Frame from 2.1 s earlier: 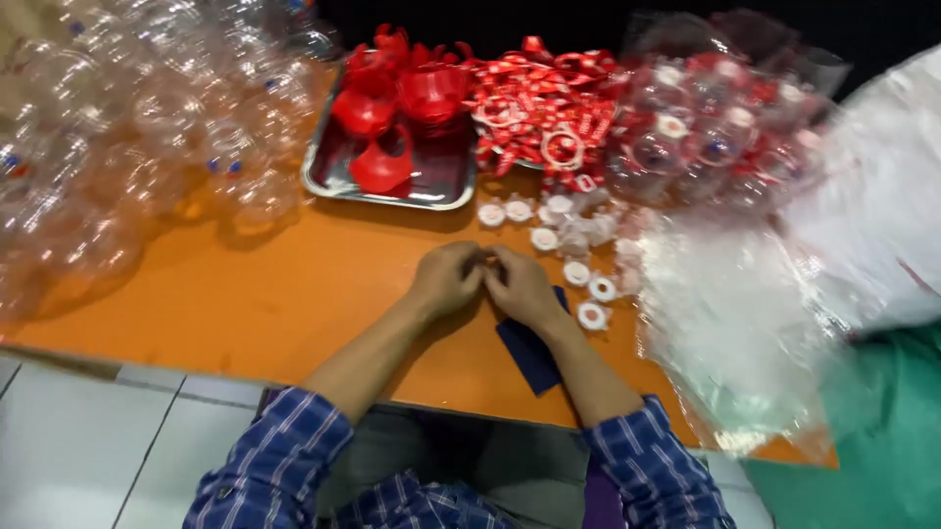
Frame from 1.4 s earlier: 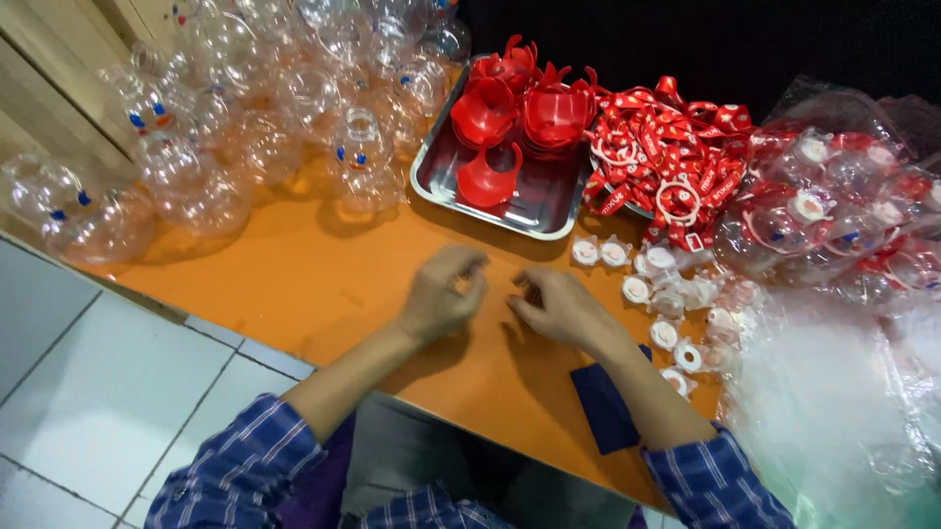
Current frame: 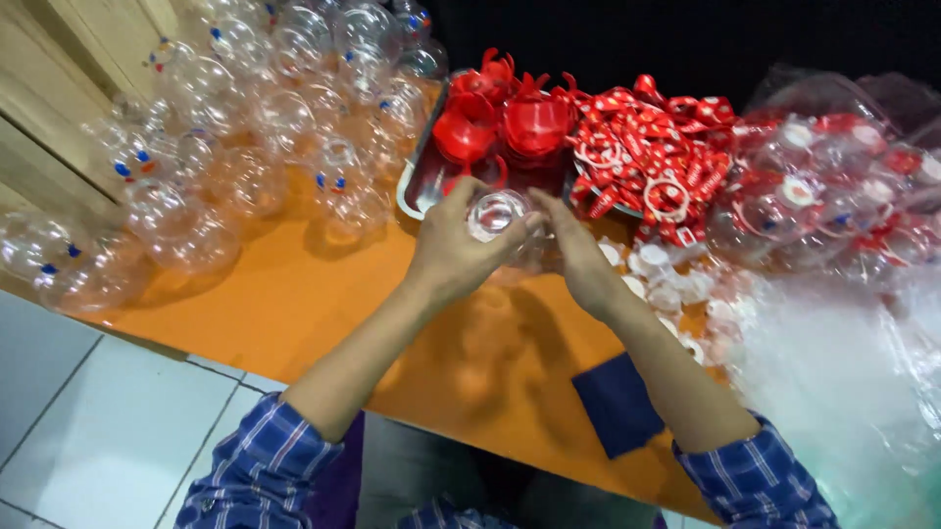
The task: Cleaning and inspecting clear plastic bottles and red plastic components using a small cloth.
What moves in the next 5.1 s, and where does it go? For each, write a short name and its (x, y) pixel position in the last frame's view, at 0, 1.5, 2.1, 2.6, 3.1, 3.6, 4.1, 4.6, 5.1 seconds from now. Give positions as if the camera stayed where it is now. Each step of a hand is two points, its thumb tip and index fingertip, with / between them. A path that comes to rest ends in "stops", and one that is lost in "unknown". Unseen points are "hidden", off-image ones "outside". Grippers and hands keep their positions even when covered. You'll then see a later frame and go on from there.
clear plastic bottle: (507, 232) (544, 282) stops
small navy cloth: (619, 403) (603, 355) (624, 314) (631, 330) (624, 332) (606, 346) (619, 353) (616, 327) (622, 345)
left hand: (540, 222)/(500, 195) (555, 308)/(536, 237) (570, 374)/(542, 311) (598, 348)/(601, 311) (582, 341)/(605, 313) (577, 330)/(598, 355) (599, 359)/(609, 336) (583, 324)/(607, 316) (593, 338)/(610, 347)
right hand: (556, 207)/(532, 191) (616, 324)/(623, 319) (634, 281)/(658, 280) (645, 298)/(627, 270) (638, 301)/(614, 267) (635, 355)/(608, 317) (635, 341)/(614, 331) (636, 314)/(640, 315) (623, 309)/(600, 298)

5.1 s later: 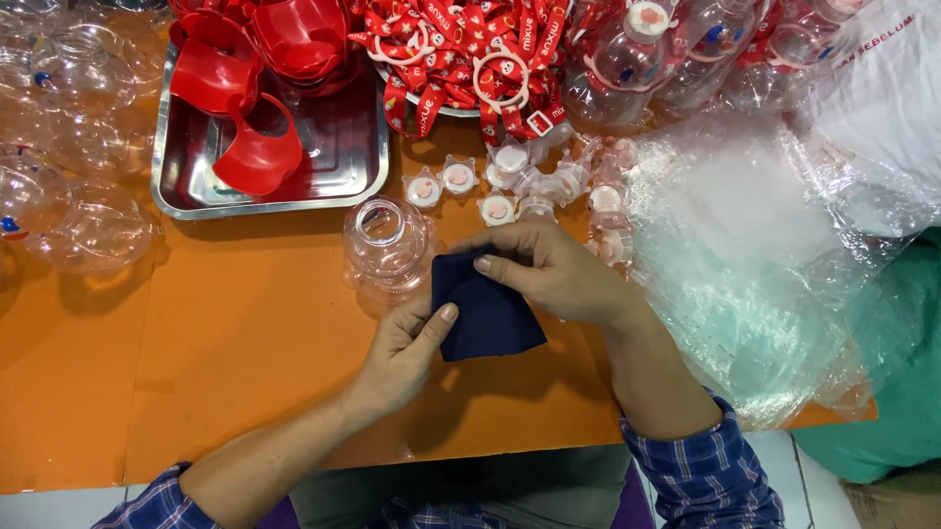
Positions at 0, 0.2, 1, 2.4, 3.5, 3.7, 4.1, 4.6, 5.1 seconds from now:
clear plastic bottle: (390, 248) (390, 248) (390, 248) (406, 279) (388, 255) (395, 264) (395, 250) stops
small navy cloth: (482, 306) (457, 271) (461, 295) (399, 241) (390, 278) (425, 249) (407, 262) (436, 233) (431, 231)
left hand: (451, 303)/(474, 308) (424, 297)/(440, 260) (456, 301)/(463, 330) (365, 260)/(393, 217) (348, 236)/(370, 199) (371, 240)/(359, 196) (366, 233)/(360, 186) (395, 241)/(378, 205) (374, 234)/(367, 208)
right hand: (470, 263)/(443, 254) (489, 224)/(492, 195) (464, 289)/(444, 278) (396, 315)/(402, 220) (391, 311)/(382, 276) (439, 259)/(423, 253) (414, 299)/(407, 264) (452, 246)/(434, 239) (444, 250)/(424, 234)

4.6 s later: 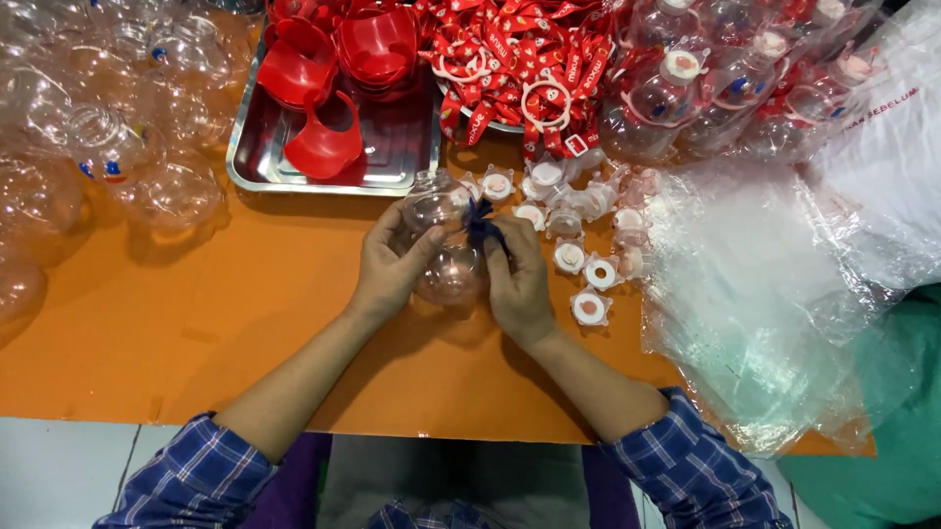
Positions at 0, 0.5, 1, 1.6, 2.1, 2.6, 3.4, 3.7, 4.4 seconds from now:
clear plastic bottle: (444, 240) (440, 238) (437, 248) (439, 246) (461, 263) (482, 291) (462, 271) (482, 253) (487, 238)
small navy cloth: (481, 226) (476, 225) (443, 254) (433, 253) (491, 189) (473, 247) (470, 224) (508, 198) (518, 196)
left hand: (443, 230)/(431, 198) (424, 223)/(418, 201) (404, 216)/(427, 212) (396, 219)/(430, 225) (433, 230)/(462, 233) (462, 273)/(478, 277) (436, 255)/(447, 213) (462, 251)/(463, 197) (451, 224)/(466, 187)
right hand: (494, 240)/(478, 232) (486, 243)/(470, 227) (454, 280)/(446, 257) (432, 286)/(416, 252) (492, 224)/(480, 184) (472, 248)/(471, 250) (455, 275)/(470, 207) (501, 236)/(488, 199) (510, 234)/(498, 242)

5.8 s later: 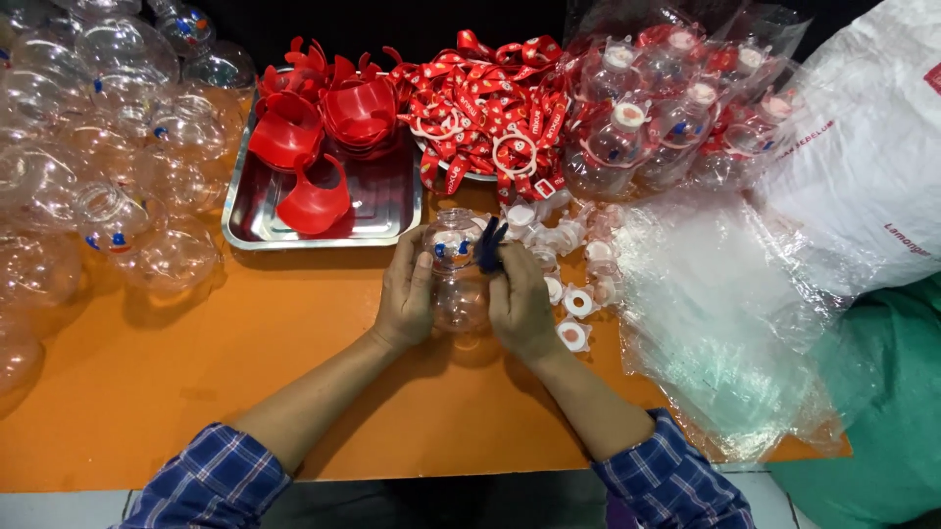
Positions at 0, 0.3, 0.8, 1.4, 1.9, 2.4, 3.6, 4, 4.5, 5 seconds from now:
clear plastic bottle: (457, 272) (443, 269) (432, 262) (440, 261) (443, 272) (441, 283) (433, 268) (422, 264) (425, 256) (439, 278)
small navy cloth: (491, 245) (446, 257) (438, 266) (452, 258) (479, 244) (478, 253) (472, 248) (464, 256) (450, 232) (453, 231)
left hand: (422, 253)/(436, 228) (409, 245)/(427, 223) (417, 247)/(423, 210) (430, 255)/(425, 211) (447, 277)/(429, 223) (454, 292)/(437, 233) (451, 279)/(416, 213) (447, 279)/(420, 215) (430, 257)/(414, 210) (436, 273)/(434, 220)
right hand: (500, 273)/(482, 267) (462, 291)/(450, 272) (448, 296)/(436, 286) (468, 286)/(453, 279) (479, 259)/(465, 255) (482, 274)/(468, 267) (468, 271)/(464, 265) (456, 278)/(455, 275) (439, 277)/(447, 230) (473, 262)/(464, 223)

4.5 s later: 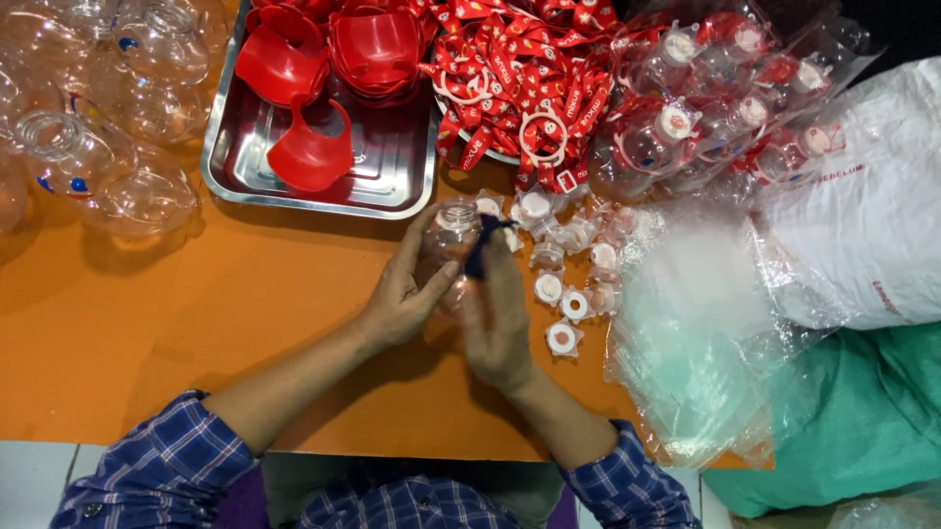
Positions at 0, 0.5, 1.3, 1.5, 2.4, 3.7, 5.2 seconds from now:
clear plastic bottle: (450, 260) (460, 285) (464, 322) (474, 307) (461, 288) (444, 272) (443, 273)
small navy cloth: (484, 244) (483, 237) (479, 266) (494, 259) (489, 252) (475, 266) (475, 266)
left hand: (457, 265)/(444, 205) (460, 282)/(462, 217) (471, 315)/(490, 265) (471, 314)/(487, 262) (448, 257)/(469, 241) (430, 238)/(450, 218) (434, 231)/(454, 221)
right hand: (464, 290)/(481, 242) (502, 280)/(493, 227) (503, 268)/(477, 255) (526, 261)/(492, 245) (485, 303)/(489, 236) (470, 297)/(471, 270) (467, 300)/(466, 269)

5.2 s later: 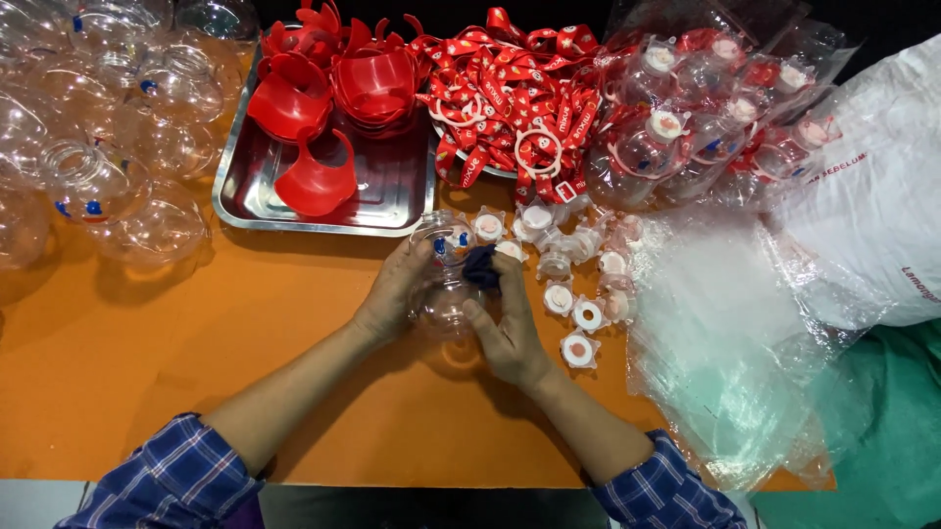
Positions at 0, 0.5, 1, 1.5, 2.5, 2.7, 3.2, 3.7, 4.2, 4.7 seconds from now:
small navy cloth: (479, 267) (475, 271) (455, 282) (462, 286) (470, 257) (457, 268) (463, 257) (459, 268) (477, 266) (445, 289)
left hand: (435, 233)/(456, 226) (424, 234)/(446, 219) (432, 241)/(446, 222) (436, 252)/(442, 224) (398, 238)/(416, 221) (395, 237)/(414, 220) (396, 237)/(414, 220) (401, 235)/(420, 215) (427, 242)/(433, 225) (423, 234)/(423, 220)
right hand: (474, 302)/(470, 272) (447, 328)/(470, 274) (433, 332)/(453, 286) (439, 328)/(457, 289) (448, 319)/(472, 256) (440, 320)/(460, 265) (437, 322)/(465, 256) (437, 321)/(462, 263) (432, 345)/(471, 258) (432, 331)/(436, 282)

